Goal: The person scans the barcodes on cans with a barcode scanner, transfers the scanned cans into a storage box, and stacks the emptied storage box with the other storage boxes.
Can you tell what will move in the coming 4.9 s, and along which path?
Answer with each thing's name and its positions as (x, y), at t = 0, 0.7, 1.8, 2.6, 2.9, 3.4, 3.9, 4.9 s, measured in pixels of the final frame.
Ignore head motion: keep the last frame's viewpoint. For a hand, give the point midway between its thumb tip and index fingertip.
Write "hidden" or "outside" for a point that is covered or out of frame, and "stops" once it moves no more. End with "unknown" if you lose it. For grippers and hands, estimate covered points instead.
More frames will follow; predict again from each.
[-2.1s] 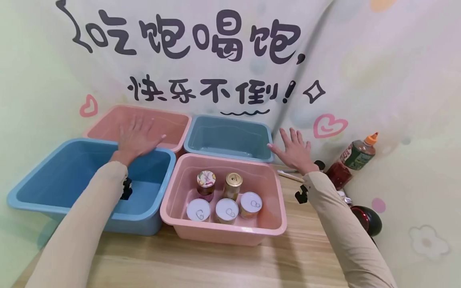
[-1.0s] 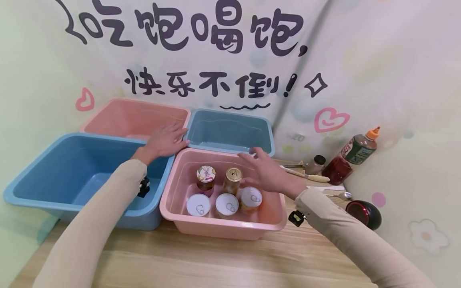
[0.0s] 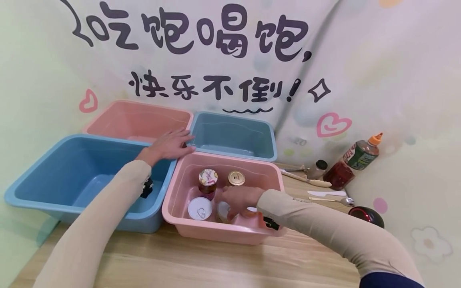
green-labelled can: (225, 211) (221, 212) (223, 214) (232, 210) (239, 197) (262, 179) (285, 174) (323, 201)
right hand: (221, 214) (218, 215) (218, 217) (227, 212) (236, 202) (261, 181) (283, 176) (323, 204)

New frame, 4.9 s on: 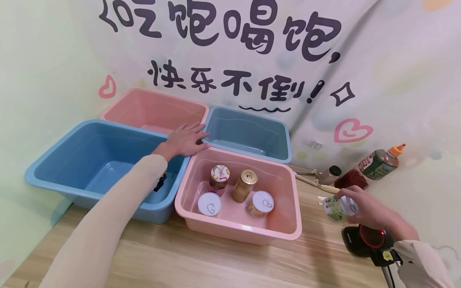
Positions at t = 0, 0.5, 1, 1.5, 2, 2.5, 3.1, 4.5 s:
green-labelled can: (339, 208) (348, 219) (347, 216) (344, 201) (331, 181) (316, 157) (295, 140) (265, 148)
right hand: (339, 211) (349, 221) (347, 218) (342, 202) (327, 180) (313, 156) (293, 137) (260, 147)

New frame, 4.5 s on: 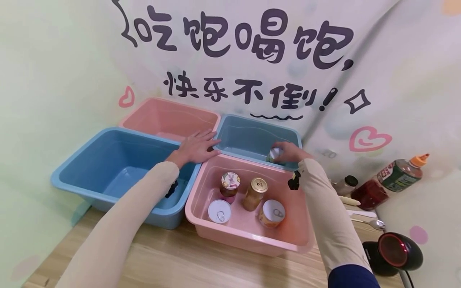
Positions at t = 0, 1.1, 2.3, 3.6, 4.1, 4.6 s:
right hand: (271, 154) (267, 161) (261, 150) (218, 204) (213, 212) (211, 213)

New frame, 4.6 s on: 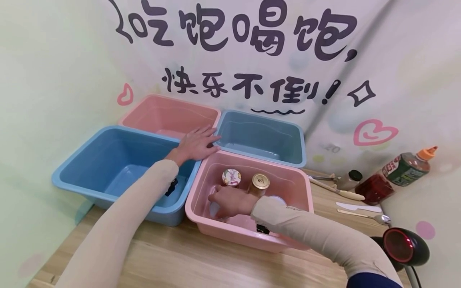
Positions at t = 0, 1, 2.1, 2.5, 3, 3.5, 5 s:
yellow-and-white can: (218, 210) (215, 211) (245, 190) (265, 181) (299, 180) (328, 187) (369, 228)
right hand: (211, 211) (209, 214) (238, 189) (261, 181) (294, 181) (323, 189) (365, 229)

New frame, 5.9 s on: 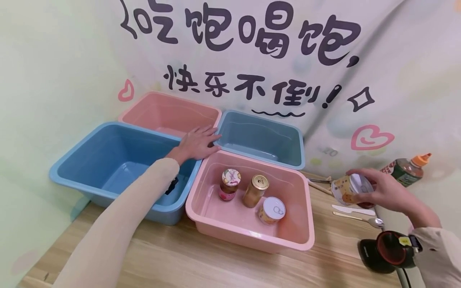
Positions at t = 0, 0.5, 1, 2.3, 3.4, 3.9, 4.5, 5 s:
yellow-and-white can: (351, 190) (332, 162) (302, 144) (260, 150) (258, 153) hidden hidden hidden
right hand: (348, 186) (326, 160) (298, 140) (256, 150) (251, 155) (254, 159) (262, 149) (269, 148)

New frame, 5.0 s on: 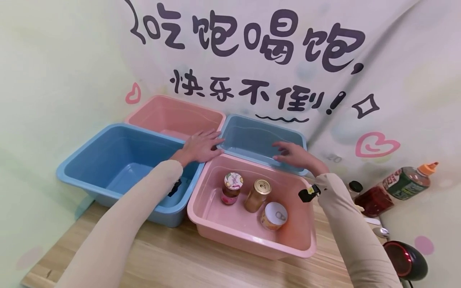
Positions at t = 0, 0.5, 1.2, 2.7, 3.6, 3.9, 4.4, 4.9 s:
orange-labelled can: (274, 216) (274, 216) (274, 216) hidden (274, 218) (277, 218) (285, 215) (287, 206)
right hand: (272, 152) (280, 164) (279, 193) unknown

